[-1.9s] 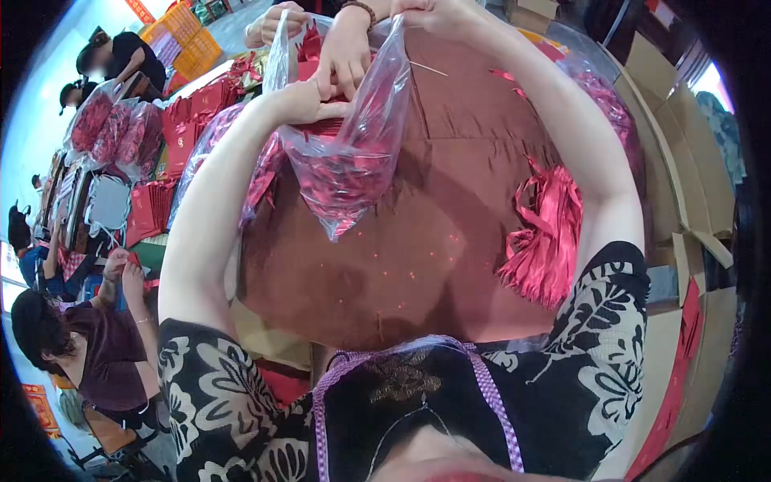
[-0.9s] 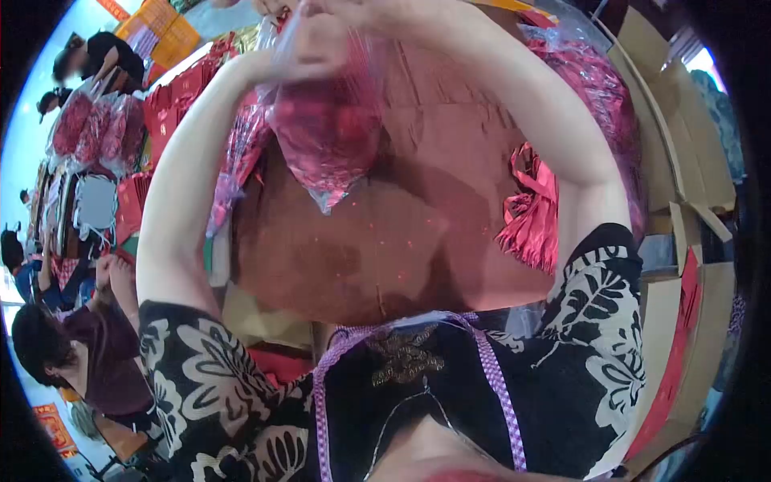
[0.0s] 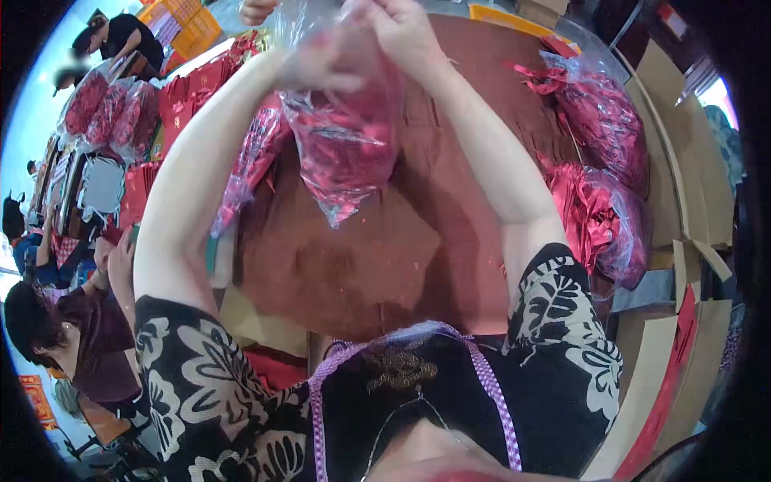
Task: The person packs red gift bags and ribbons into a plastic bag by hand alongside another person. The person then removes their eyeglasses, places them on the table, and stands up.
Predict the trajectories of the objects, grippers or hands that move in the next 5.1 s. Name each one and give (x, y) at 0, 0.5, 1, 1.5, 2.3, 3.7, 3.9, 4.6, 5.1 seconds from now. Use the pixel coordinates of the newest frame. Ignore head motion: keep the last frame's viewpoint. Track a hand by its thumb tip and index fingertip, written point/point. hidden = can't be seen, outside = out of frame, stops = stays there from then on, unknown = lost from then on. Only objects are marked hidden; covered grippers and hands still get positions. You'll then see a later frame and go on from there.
left hand: (344, 89)/(356, 67) (343, 90)/(353, 69) (340, 90)/(341, 83) (345, 85)/(341, 76) (340, 71)/(355, 50) (306, 54)/(315, 68) (318, 69)/(321, 68) (297, 93)/(301, 57) (315, 74)/(310, 53)
right hand: (361, 4)/outside (412, 81)/(426, 45) (378, 49)/(372, 51) (390, 15)/(380, 26) (382, 8)/(373, 20) outside/(360, 8) (348, 10)/(347, 15) (317, 14)/(317, 16) (367, 0)/outside

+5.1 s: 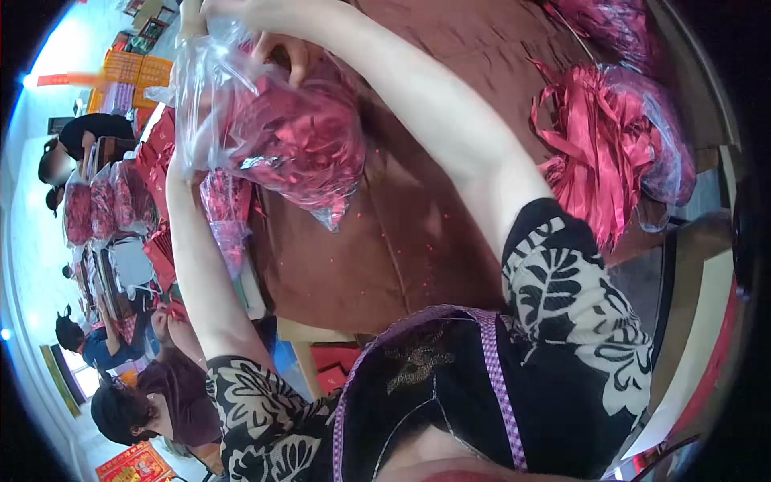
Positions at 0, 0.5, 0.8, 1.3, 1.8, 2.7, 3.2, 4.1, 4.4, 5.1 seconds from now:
clear plastic bag of red gift bags with ribbons: (279, 130) (274, 132) (277, 126) (290, 119) (303, 102) (343, 54) (327, 46) (340, 51) (311, 58) (311, 58)
left hand: (229, 110)/(219, 86) (219, 107)/(214, 95) (172, 124)/(196, 101) (252, 134)/(267, 117) (262, 127)/(280, 108) (237, 84)/(253, 75) (251, 77)/(270, 57) (257, 78)/(282, 70) (235, 93)/(250, 84) unknown
right hand: (223, 13)/(225, 6) (341, 76)/(347, 73) (369, 49)/(370, 50) (327, 70)/(325, 68) (315, 48)/(309, 52) (376, 5)/(365, 15) (350, 23)/(342, 23) (375, 23)/(363, 31) (396, 19)/(384, 28) (589, 219)/(583, 208)

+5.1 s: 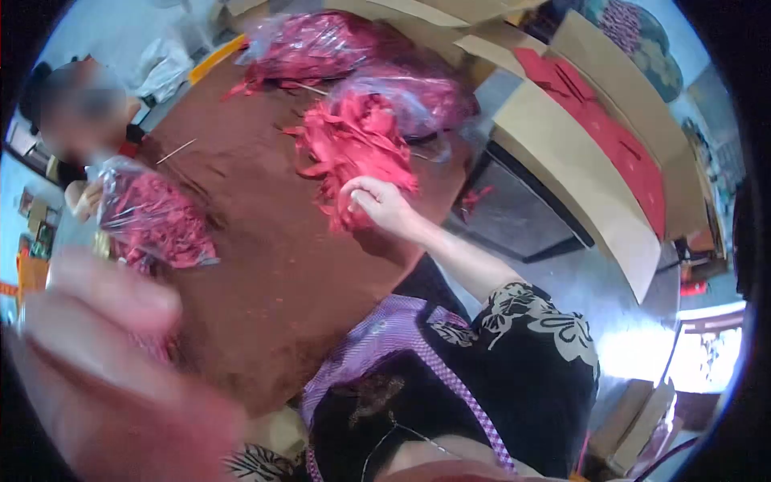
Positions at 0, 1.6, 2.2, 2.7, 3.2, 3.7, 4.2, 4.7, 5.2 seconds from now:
purple-framed eyeglasses: hidden hidden (213, 411) (265, 363) (229, 378) (231, 385) (222, 362) (234, 363) (186, 374)
right hand: (355, 195)/(345, 192) outside (249, 362)/(235, 338) (303, 317)/(304, 316) (280, 344)/(275, 342) (274, 354)/(269, 348) (268, 333)/(265, 327) (263, 328)/(250, 326) (304, 293)/(297, 290)

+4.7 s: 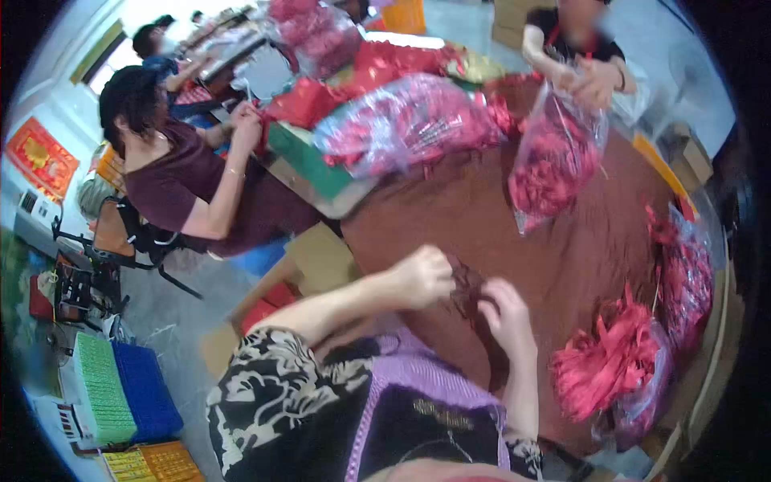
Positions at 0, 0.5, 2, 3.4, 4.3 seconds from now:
purple-framed eyeglasses: (465, 284) (424, 206) (467, 225) hidden hidden
left hand: (441, 296)/(445, 287) (425, 231)/(423, 226) (494, 263)/(500, 248) (538, 423)/(562, 426) (539, 412)/(546, 416)
right hand: (487, 304)/(491, 292) (512, 337)/(515, 329) (549, 411)/(553, 406) outside/(401, 479) (417, 473)/(416, 469)

